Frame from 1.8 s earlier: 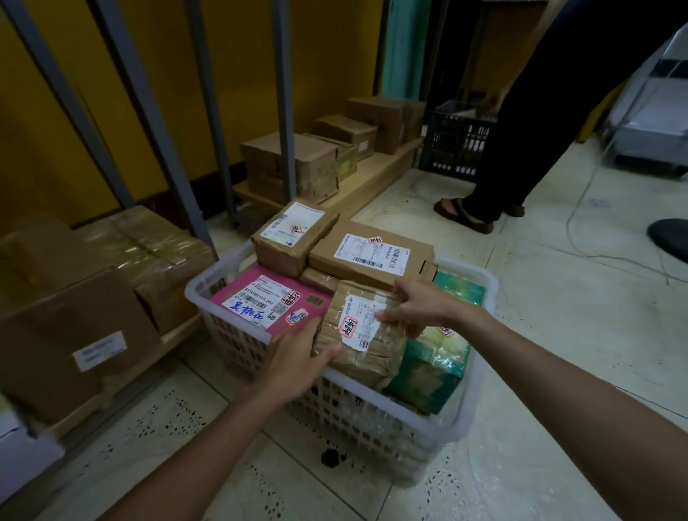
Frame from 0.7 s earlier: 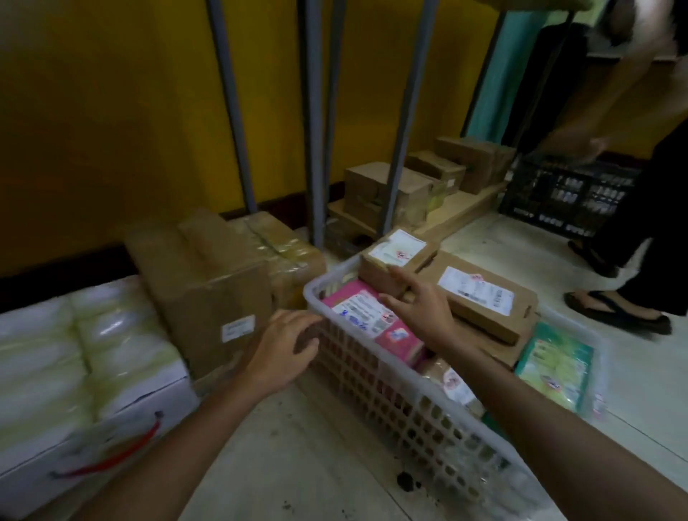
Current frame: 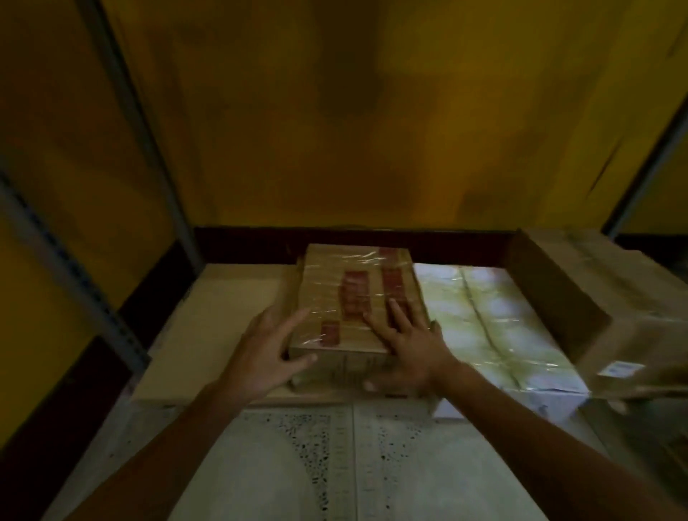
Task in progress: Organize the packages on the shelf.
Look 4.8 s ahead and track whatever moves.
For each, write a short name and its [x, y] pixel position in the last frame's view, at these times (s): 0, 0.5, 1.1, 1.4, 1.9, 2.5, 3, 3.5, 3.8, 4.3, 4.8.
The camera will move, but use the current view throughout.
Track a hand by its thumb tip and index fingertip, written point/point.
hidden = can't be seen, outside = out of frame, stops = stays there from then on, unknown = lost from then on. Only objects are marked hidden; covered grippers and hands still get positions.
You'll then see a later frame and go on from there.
cardboard box with red tape: [355, 317] [326, 326] [293, 349] [293, 334] [270, 319] [213, 313] stops
white carton with red handle: [495, 338] [495, 338] [495, 338] [495, 338] [495, 338] [495, 338] [484, 341] [458, 330] [424, 311] [425, 330] [408, 356]
left hand: [313, 355]/[310, 301] [288, 388]/[235, 302] [223, 320]/[225, 303] [228, 297]/[230, 297] [235, 370]/[229, 329] [323, 336]/[311, 295] [475, 402]/[466, 351] [415, 344]/[413, 309] [381, 280]/[371, 258] [391, 355]/[370, 318] [376, 410]/[358, 354]
right hand: [361, 372]/[364, 299] [337, 340]/[335, 294] [360, 235]/[371, 213] [324, 318]/[365, 253] [290, 328]/[300, 290] [370, 305]/[376, 260] [493, 376]/[484, 334] [512, 376]/[517, 315] [473, 370]/[490, 281] [514, 257]/[499, 217] [450, 327]/[463, 315]

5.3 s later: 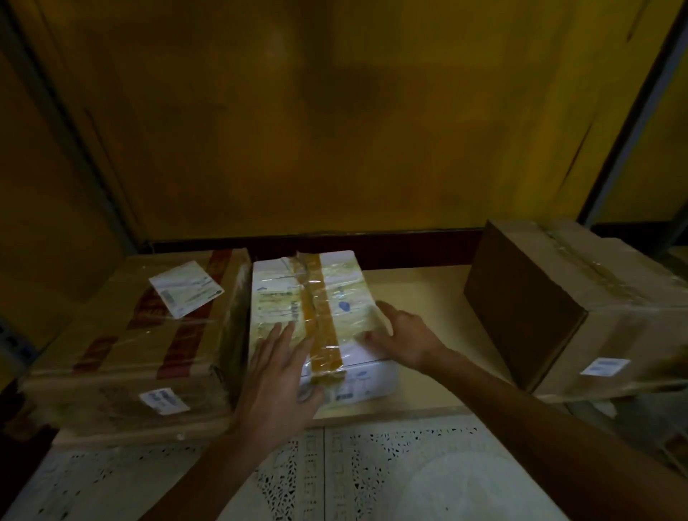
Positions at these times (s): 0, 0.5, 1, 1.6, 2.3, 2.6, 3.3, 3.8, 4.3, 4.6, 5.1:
tall brown cardboard box with white labels: [564, 306] [564, 306] [526, 308] [492, 313] [466, 311] [454, 299] [436, 295] stops
small glossy taped box with yellowish label: [658, 279] [658, 279] [658, 279] [658, 279] [658, 279] [658, 279] [581, 321] [627, 312] [612, 337] [605, 343] [573, 309]
left hand: [326, 378]/[315, 325] [575, 342]/[541, 278] [465, 402]/[470, 336] [474, 268]/[467, 276] [500, 339]/[471, 283] [466, 314]/[446, 266] [582, 360]/[569, 309] [616, 338]/[543, 300] [606, 310]/[590, 317] [647, 410]/[620, 333] [601, 357]/[605, 310]
right hand: [361, 330]/[371, 302] [603, 314]/[596, 253] [591, 302]/[575, 269] [575, 282]/[591, 208] [506, 250]/[500, 257] [558, 292]/[566, 268] [605, 376]/[581, 307] outside [687, 305]/[687, 258] [639, 311]/[637, 299] [609, 296]/[613, 299]

